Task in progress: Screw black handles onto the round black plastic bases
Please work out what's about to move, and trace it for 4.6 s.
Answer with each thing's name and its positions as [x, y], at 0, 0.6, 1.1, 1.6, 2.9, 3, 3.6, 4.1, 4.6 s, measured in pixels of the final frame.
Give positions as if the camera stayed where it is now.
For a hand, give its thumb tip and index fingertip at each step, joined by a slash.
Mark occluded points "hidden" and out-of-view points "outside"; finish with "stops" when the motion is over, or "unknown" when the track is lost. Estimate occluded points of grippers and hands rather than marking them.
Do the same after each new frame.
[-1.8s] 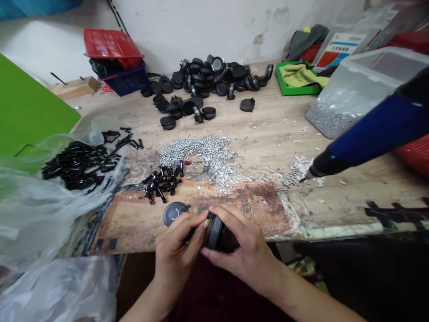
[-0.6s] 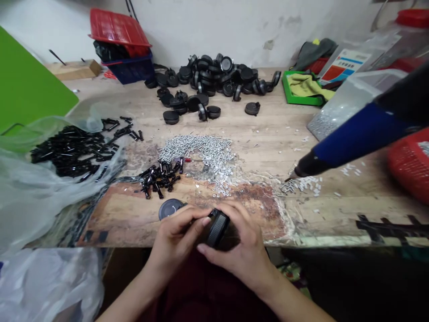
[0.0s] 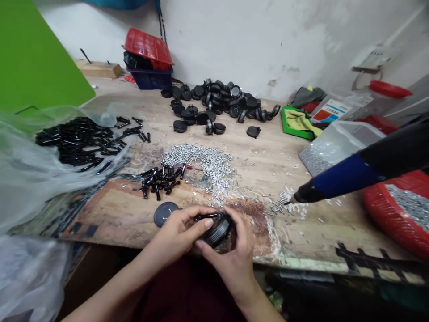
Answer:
round black plastic base: [217, 230] [203, 238] [206, 234] [207, 236] [212, 232] [211, 229] [204, 234] stops
left hand: [213, 222]/[217, 215] [203, 221]/[207, 218] [205, 220]/[208, 219] [203, 225]/[215, 216] [204, 224]/[213, 217] [205, 220]/[212, 216] [203, 220]/[208, 217] [200, 223]/[209, 221] [200, 223]/[207, 221]
right hand: [203, 238]/[223, 211] [191, 250]/[207, 216] [194, 249]/[207, 215] [196, 246]/[211, 216] [197, 247]/[220, 210] [196, 244]/[219, 209] [191, 249]/[207, 216] stops

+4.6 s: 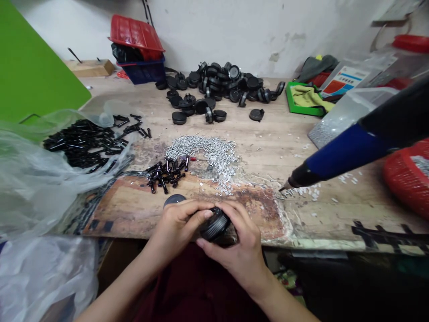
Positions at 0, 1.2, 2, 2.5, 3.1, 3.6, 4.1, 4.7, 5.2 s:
round black plastic base: [214, 224] [209, 240] [212, 244] [204, 261] [206, 254] [214, 236] [224, 225] [221, 227] [219, 222]
glossy black handle: hidden hidden hidden hidden [200, 233] [206, 222] hidden hidden hidden
left hand: [208, 212]/[215, 209] [200, 231]/[212, 223] [200, 229]/[209, 225] [194, 247]/[203, 237] [199, 237]/[200, 235] [206, 227]/[207, 222] [216, 223]/[219, 220] [211, 225]/[216, 222] [210, 220]/[214, 222]
right hand: [202, 240]/[215, 207] [200, 261]/[204, 220] [200, 271]/[208, 230] [191, 292]/[202, 245] [199, 283]/[208, 232] [206, 264]/[217, 217] [214, 242]/[224, 206] [210, 245]/[216, 213] [209, 237]/[217, 206]

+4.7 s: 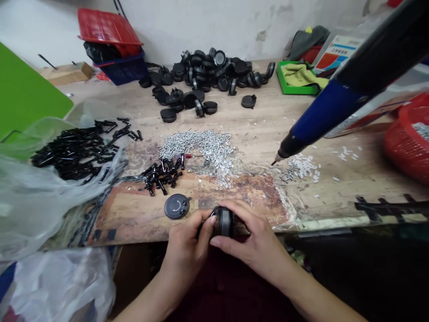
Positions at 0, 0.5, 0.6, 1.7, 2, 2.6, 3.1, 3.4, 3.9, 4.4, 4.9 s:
round black plastic base: [224, 222] [221, 217] [222, 215] [232, 191] [231, 191] [226, 195] [224, 201] [224, 199] [222, 201] [219, 204] [222, 200]
glossy black handle: hidden hidden hidden [236, 201] [233, 202] [225, 209] [227, 214] [227, 211] [224, 212] [221, 213] [226, 207]
left hand: [213, 221]/[218, 217] [212, 216]/[216, 217] [212, 214]/[216, 215] [214, 175]/[212, 178] [223, 180]/[226, 179] [217, 191]/[222, 188] [218, 198]/[222, 195] [218, 202]/[220, 190] [214, 207]/[222, 197] [212, 202]/[216, 198] [217, 210]/[226, 191]
right hand: [213, 241]/[217, 208] [212, 233]/[217, 200] [213, 231]/[218, 198] [240, 192]/[238, 178] [238, 194]/[236, 178] [233, 197]/[227, 180] [230, 201]/[223, 185] [231, 200]/[226, 183] [227, 200]/[221, 184] [224, 203]/[217, 187] [229, 201]/[225, 185]

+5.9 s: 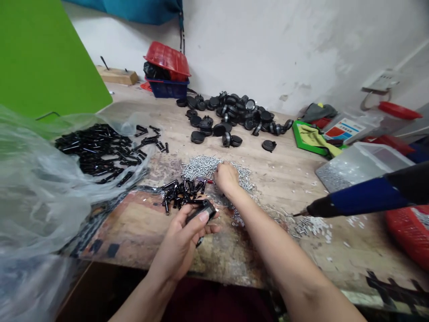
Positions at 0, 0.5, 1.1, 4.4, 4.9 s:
round black plastic base: [201, 213] [206, 216] [218, 221] [236, 248] [238, 250]
glossy black handle: [196, 202] [201, 206] [214, 207] [233, 233] [237, 236]
blue and black electric screwdriver: [379, 194] [379, 194] [379, 194] outside outside
small silver screw: hidden hidden [230, 212] [248, 240] [250, 242]
left hand: [207, 212]/[208, 203] [212, 217]/[211, 206] [231, 226]/[221, 204] [250, 248]/[244, 243] [256, 252]/[246, 249]
right hand: [217, 172]/[216, 173] [219, 170]/[215, 168] [234, 211]/[233, 214] unknown

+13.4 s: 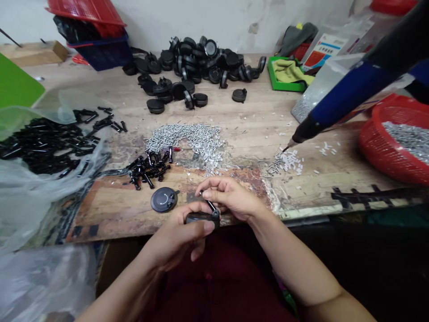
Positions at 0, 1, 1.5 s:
round black plastic base: [202, 219] [195, 218] [190, 215]
left hand: [215, 224]/[212, 217] [207, 227]/[205, 218] [206, 220]/[206, 211]
right hand: [200, 195]/[198, 194] [199, 194]/[199, 193] [208, 189]/[209, 186]

